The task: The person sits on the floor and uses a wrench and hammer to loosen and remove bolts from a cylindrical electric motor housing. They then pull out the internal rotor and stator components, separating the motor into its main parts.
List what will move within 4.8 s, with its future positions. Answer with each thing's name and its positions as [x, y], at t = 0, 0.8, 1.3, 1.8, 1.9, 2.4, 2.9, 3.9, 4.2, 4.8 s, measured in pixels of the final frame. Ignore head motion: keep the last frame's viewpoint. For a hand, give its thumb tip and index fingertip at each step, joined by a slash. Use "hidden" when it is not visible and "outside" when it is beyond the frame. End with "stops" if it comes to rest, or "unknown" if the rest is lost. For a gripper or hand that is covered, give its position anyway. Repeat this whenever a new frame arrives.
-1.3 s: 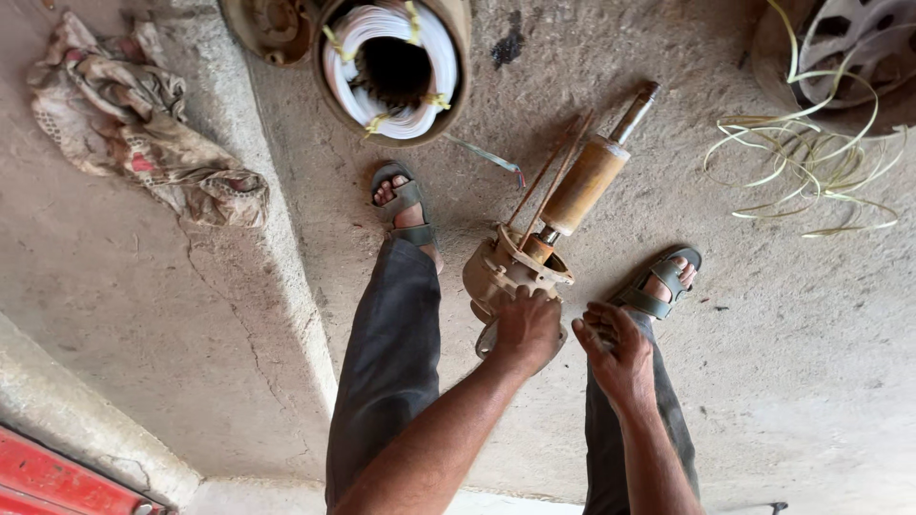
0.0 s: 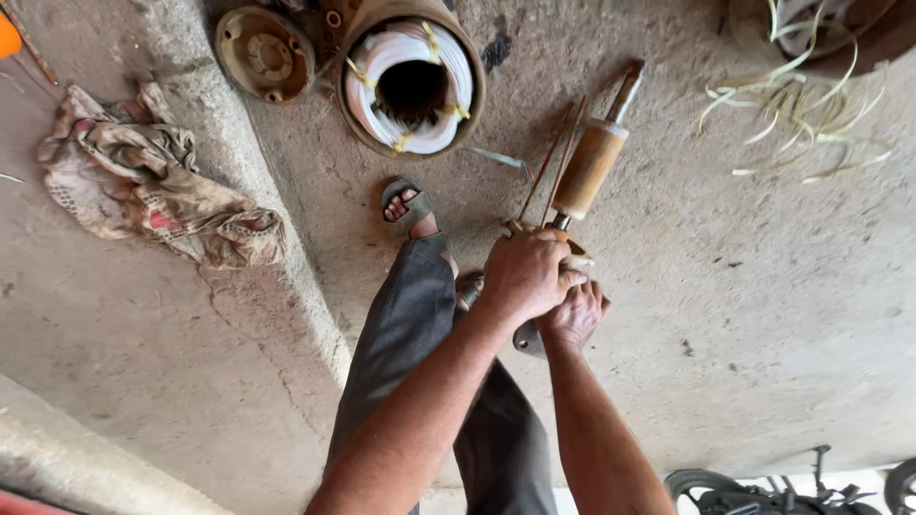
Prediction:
cylindrical motor housing with white windings: [411, 79] [411, 79] [411, 79] [411, 79] [411, 79] [411, 79] [416, 90] [461, 98] [466, 106] [457, 106]
left hand: [580, 276]/[561, 263] [480, 341]/[468, 322] [440, 339]/[436, 308] [406, 312]/[414, 276] [415, 270]/[424, 245] outside outside [486, 121]/[536, 79] [483, 120]/[534, 75] [483, 153]/[543, 107]
right hand: [539, 281]/[562, 276] [540, 265]/[553, 261] [546, 279]/[555, 283] [551, 279]/[563, 278] [553, 275]/[568, 274] [541, 250]/[568, 250] [397, 193]/[489, 129] [521, 153]/[534, 139] [511, 140]/[541, 135] [517, 192]/[539, 151]

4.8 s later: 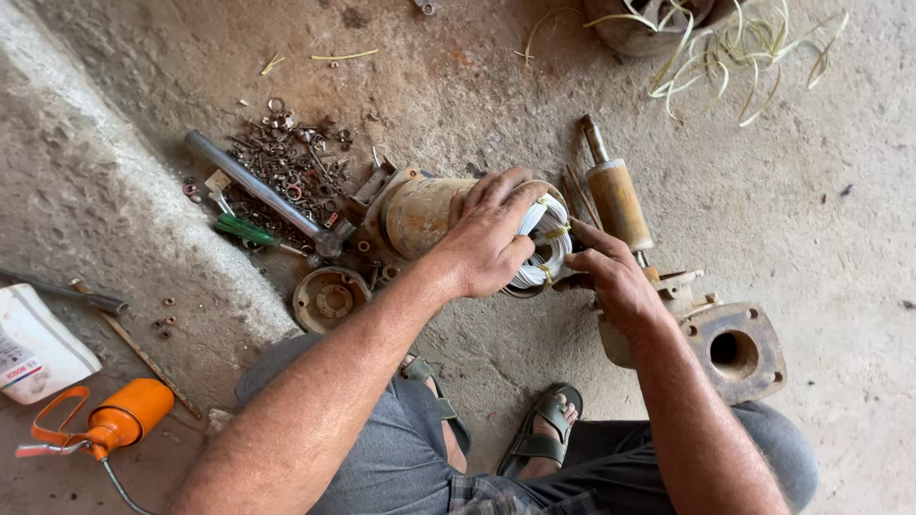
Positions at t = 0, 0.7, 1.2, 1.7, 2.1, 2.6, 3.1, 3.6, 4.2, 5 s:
cylindrical motor housing with white windings: [475, 225] [470, 229] [469, 226] [474, 226] [470, 225] [462, 250] [432, 267] [452, 263] [453, 235] [462, 250]
left hand: [520, 244]/[538, 184] [527, 261]/[554, 193] [533, 260]/[556, 192] [544, 267]/[563, 196] [544, 262]/[561, 198] [513, 243]/[496, 243] [448, 243]/[428, 256] [452, 208]/[456, 214] [425, 165]/[435, 167] [465, 195]/[474, 190]
right hand: [573, 258]/[565, 222] [581, 263]/[568, 227] [575, 254]/[575, 226] [587, 264]/[579, 227] [568, 257]/[570, 236] [530, 294]/[525, 259] [481, 324]/[485, 278] [494, 284]/[489, 255] [484, 276]/[486, 230] [492, 313]/[500, 285]

